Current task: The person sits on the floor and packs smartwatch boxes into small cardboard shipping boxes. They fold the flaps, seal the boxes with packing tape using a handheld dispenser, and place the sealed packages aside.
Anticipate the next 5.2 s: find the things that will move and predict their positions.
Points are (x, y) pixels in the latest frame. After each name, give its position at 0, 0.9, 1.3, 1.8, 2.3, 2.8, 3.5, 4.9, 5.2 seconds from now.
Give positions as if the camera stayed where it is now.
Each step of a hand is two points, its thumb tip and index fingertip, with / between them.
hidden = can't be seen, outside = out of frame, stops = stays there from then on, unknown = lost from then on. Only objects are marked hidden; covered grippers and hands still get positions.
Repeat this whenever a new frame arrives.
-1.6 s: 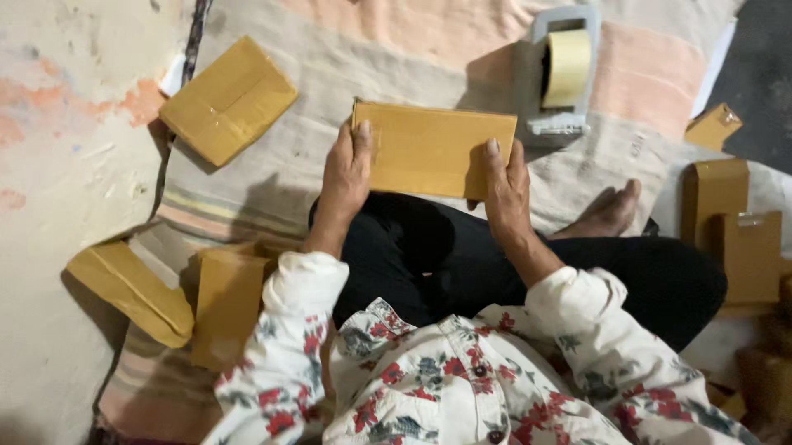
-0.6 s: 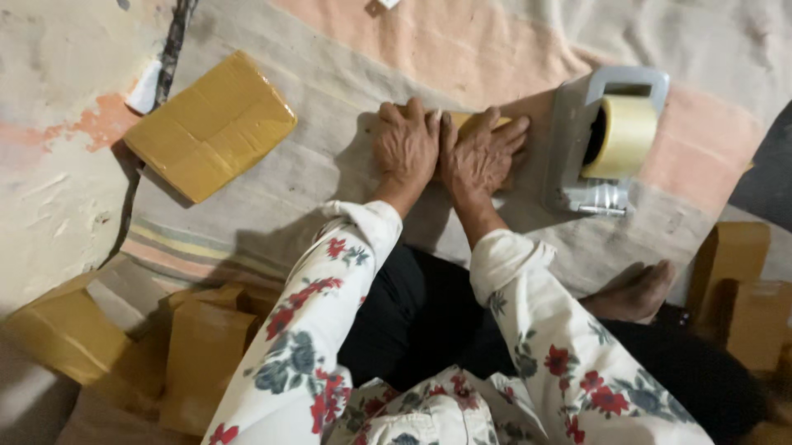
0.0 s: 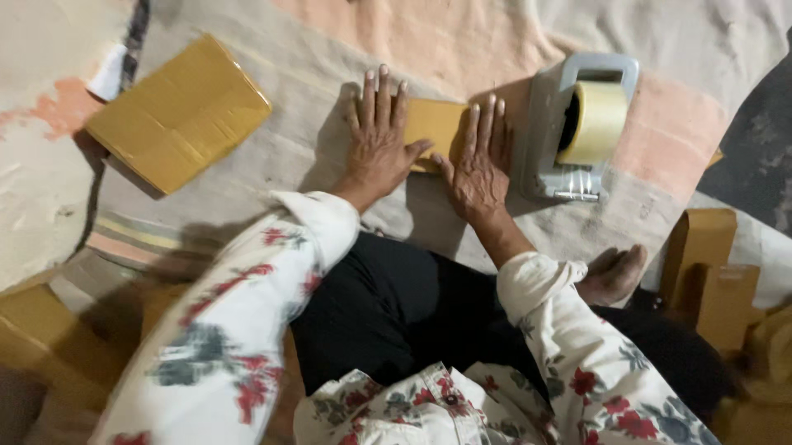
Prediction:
small sealed brown cardboard box: (432, 136) (433, 126) (428, 119) (432, 122) (431, 126) (426, 124) (440, 116) (421, 132) (432, 116)
left hand: (429, 140)/(397, 85) (431, 174)/(442, 75) (425, 173)/(441, 77) (423, 176)/(437, 82) (448, 169)/(435, 87) (423, 103)/(399, 76) (434, 81)/(403, 80) (390, 98)/(364, 91) (423, 97)/(386, 79)
right hand: (430, 151)/(476, 102) (418, 157)/(451, 74) (421, 155)/(449, 78) (420, 159)/(447, 77) (403, 168)/(441, 66) (422, 123)/(446, 89) (448, 75)/(486, 86) (476, 120)/(503, 109) (424, 103)/(482, 88)

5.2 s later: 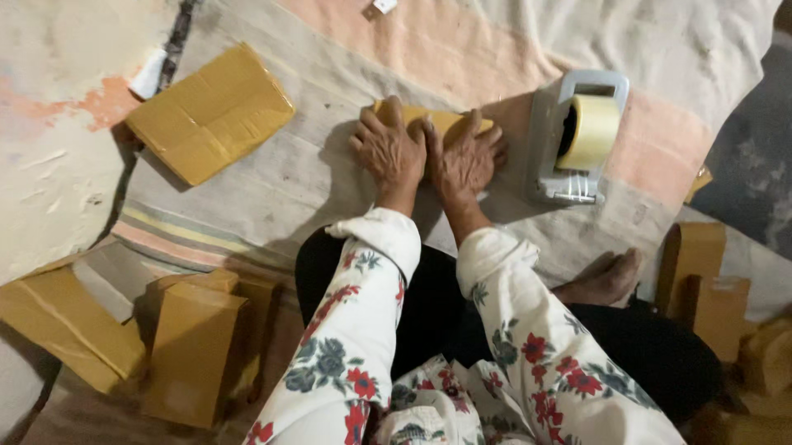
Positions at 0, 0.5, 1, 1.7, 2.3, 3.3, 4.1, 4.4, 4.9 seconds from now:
small sealed brown cardboard box: (432, 138) (421, 150) (424, 142) (434, 138) (430, 135) (430, 135) (432, 121) (431, 134) (439, 135)
left hand: (424, 121)/(389, 104) (407, 107)/(390, 105) (400, 94)/(385, 102) (417, 97)/(396, 118) (440, 94)/(421, 60) (435, 115)/(387, 89) (430, 111)/(412, 94) (435, 111)/(406, 107) (414, 109)/(392, 93)
right hand: (425, 126)/(477, 114) (434, 106)/(449, 109) (446, 121)/(471, 112) (431, 145)/(470, 123) (425, 176)/(465, 152) (436, 131)/(489, 112) (432, 105)/(458, 79) (440, 121)/(457, 106) (468, 120)/(473, 107)

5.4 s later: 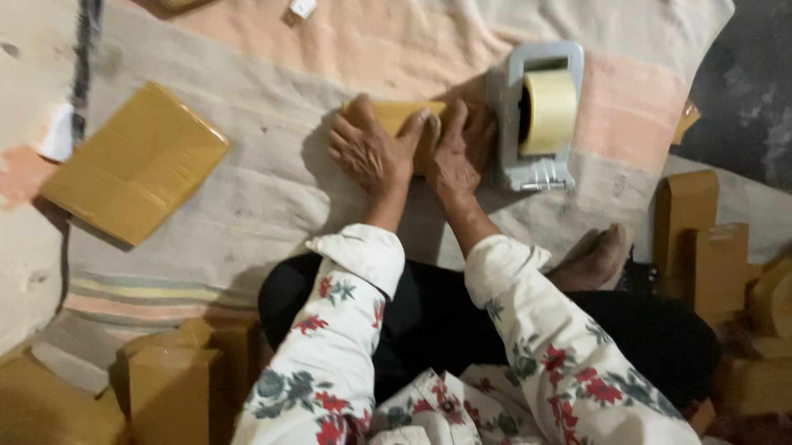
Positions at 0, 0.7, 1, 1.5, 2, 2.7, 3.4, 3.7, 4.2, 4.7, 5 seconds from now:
small sealed brown cardboard box: (408, 136) (414, 145) (410, 148) (403, 158) (695, 190) hidden hidden hidden hidden hidden hidden
left hand: (425, 114)/(363, 99) (401, 112)/(354, 110) (403, 116)/(345, 108) (362, 120)/(331, 143) (407, 246)/(392, 231) (443, 329)/(429, 321) (495, 266)/(468, 253) (504, 277)/(481, 268) (314, 329)/(246, 309) (243, 330)/(184, 300) (230, 322)/(166, 295)
right hand: (435, 120)/(455, 104) (427, 117)/(453, 104) (432, 119)/(453, 108) (432, 152)/(458, 151) (754, 240)/(744, 226) (745, 310)/(735, 300) (499, 308)/(508, 262) (489, 296)/(509, 255) (479, 292)/(481, 254) (451, 298)/(463, 255) (449, 299)/(461, 256)

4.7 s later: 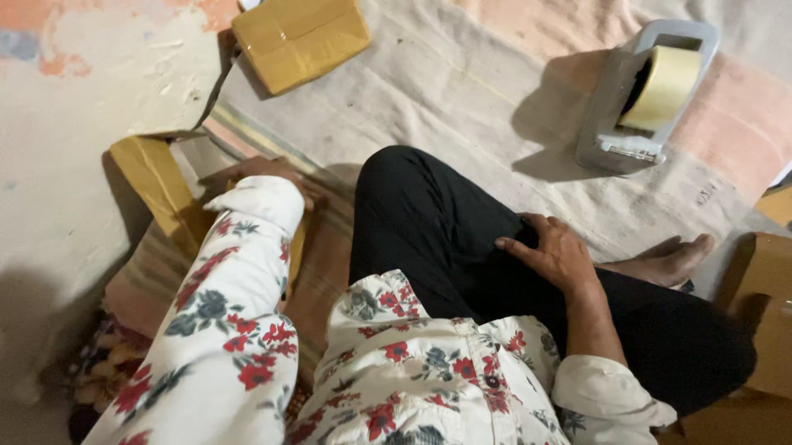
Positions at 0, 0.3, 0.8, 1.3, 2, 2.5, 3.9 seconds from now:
open brown cardboard box: (242, 239) (242, 239) (242, 239) (242, 239) (296, 148) outside outside
pair of open brown cardboard boxes: (297, 229) (292, 218) (291, 198) (408, 1) outside stops
worn yellow taped open carton: (163, 188) (163, 188) (163, 188) (163, 188) (163, 188) (163, 188) (221, 4)
left hand: (310, 211)/(276, 171) (302, 203)/(265, 162) (303, 203)/(277, 162) outside (327, 155)/(278, 69) (208, 171)/(82, 148) (323, 12)/outside

